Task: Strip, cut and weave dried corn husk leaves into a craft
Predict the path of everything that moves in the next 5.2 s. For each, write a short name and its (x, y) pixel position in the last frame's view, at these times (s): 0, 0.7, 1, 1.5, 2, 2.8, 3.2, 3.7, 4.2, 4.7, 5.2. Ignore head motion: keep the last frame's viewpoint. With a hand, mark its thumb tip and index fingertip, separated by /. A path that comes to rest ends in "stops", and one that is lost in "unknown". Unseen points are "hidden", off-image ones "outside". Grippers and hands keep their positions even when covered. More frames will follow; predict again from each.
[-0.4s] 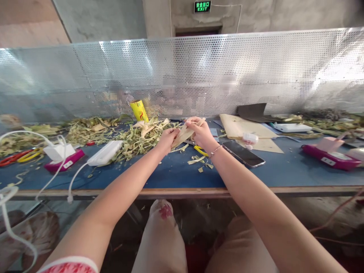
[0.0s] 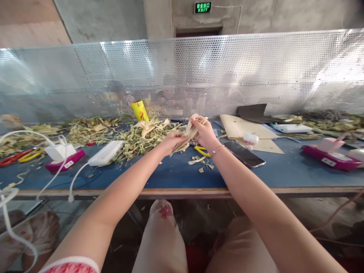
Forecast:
bundle of pale dried corn husk strips: (188, 134) (181, 132) (181, 132) (183, 133) (181, 133) (180, 133) (185, 131) stops
left hand: (190, 135)/(188, 137) (182, 131)/(180, 131) (180, 130)/(178, 130) (182, 129)/(181, 132) (180, 129)/(177, 131) unknown
right hand: (190, 117)/(191, 120) (181, 133)/(180, 132) (183, 132)/(180, 129) (181, 130)/(183, 130) (180, 132)/(179, 130) (180, 133)/(183, 131) (185, 132)/(186, 129) (182, 133)/(183, 131) (182, 130)/(188, 128) stops

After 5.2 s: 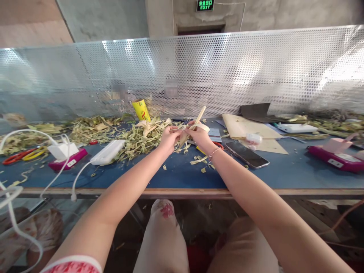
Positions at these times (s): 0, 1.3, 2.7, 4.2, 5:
left hand: (183, 131)/(176, 128) (181, 129)/(176, 130) (181, 135)/(184, 127) (184, 136)/(183, 139) (183, 136)/(182, 134)
right hand: (184, 129)/(189, 124) (183, 131)/(186, 126) (189, 129)/(191, 127) (189, 129)/(192, 130) (184, 134)/(181, 134)

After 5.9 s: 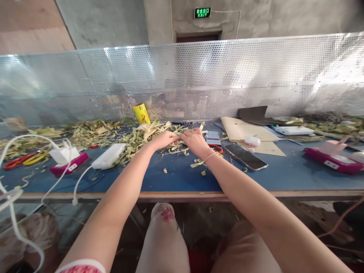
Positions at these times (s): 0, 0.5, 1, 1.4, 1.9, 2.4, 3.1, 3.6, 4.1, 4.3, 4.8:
bundle of pale dried corn husk strips: (182, 136) (160, 127) (176, 130) (159, 121) (164, 125) (167, 128) (177, 132) (183, 137) (180, 133) stops
left hand: (181, 139)/(176, 145) (162, 128)/(161, 131) (176, 132)/(173, 137) (159, 122)/(160, 125) (165, 126)/(165, 130) (167, 130)/(167, 133) (175, 137)/(175, 139) (180, 143)/(182, 144) (176, 133)/(181, 139) (174, 131)/(179, 138) (178, 138)/(177, 142)
right hand: (183, 139)/(182, 139) (176, 150)/(176, 150) (182, 136)/(182, 139) (189, 138)/(191, 143) (185, 144)/(183, 140) (171, 153)/(168, 150) (185, 133)/(182, 131) (186, 132)/(186, 133) (185, 136)/(185, 137) (184, 138)/(182, 139) (180, 139)/(176, 140)

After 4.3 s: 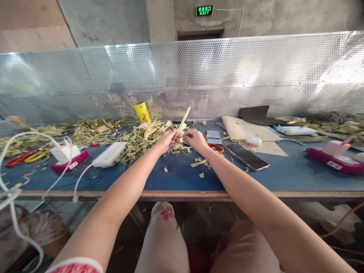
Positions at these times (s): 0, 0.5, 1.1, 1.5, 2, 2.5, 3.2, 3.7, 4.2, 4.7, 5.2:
left hand: (175, 130)/(179, 137) (179, 137)/(177, 141) (181, 141)/(177, 145) (180, 136)/(180, 141) (181, 135)/(178, 138) (181, 135)/(179, 137) (180, 136)/(178, 138) (178, 135)/(178, 137) (177, 133)/(178, 136) (176, 130)/(178, 137) (177, 129)/(177, 138)

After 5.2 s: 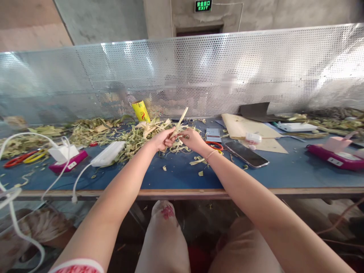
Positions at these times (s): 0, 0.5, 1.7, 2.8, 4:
bundle of pale dried corn husk strips: (177, 130) (178, 128) (181, 130) (180, 130) (182, 136)
left hand: (175, 128)/(175, 136) (175, 128)/(176, 136) (179, 136)/(179, 139) (179, 134)/(178, 138) (182, 138)/(181, 137)
right hand: (181, 138)/(177, 137) (183, 138)/(180, 132) (178, 135)/(183, 136) (182, 139)/(180, 141) (185, 133)/(184, 134)

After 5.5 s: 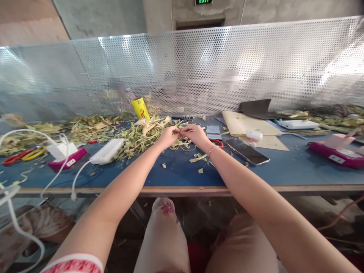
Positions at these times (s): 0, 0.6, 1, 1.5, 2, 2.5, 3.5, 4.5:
left hand: (182, 134)/(181, 134) (181, 134)/(181, 134) (181, 134)/(179, 134) (178, 132)/(178, 132) (179, 133)/(179, 132) (181, 129)/(182, 132) (177, 127)/(176, 129) (171, 125)/(169, 128)
right hand: (181, 133)/(181, 134) (182, 133)/(182, 132) (182, 133)/(180, 132) (185, 132)/(178, 130) (182, 133)/(183, 133) (184, 131)/(184, 132) (177, 137)/(179, 145) (175, 141)/(177, 149)

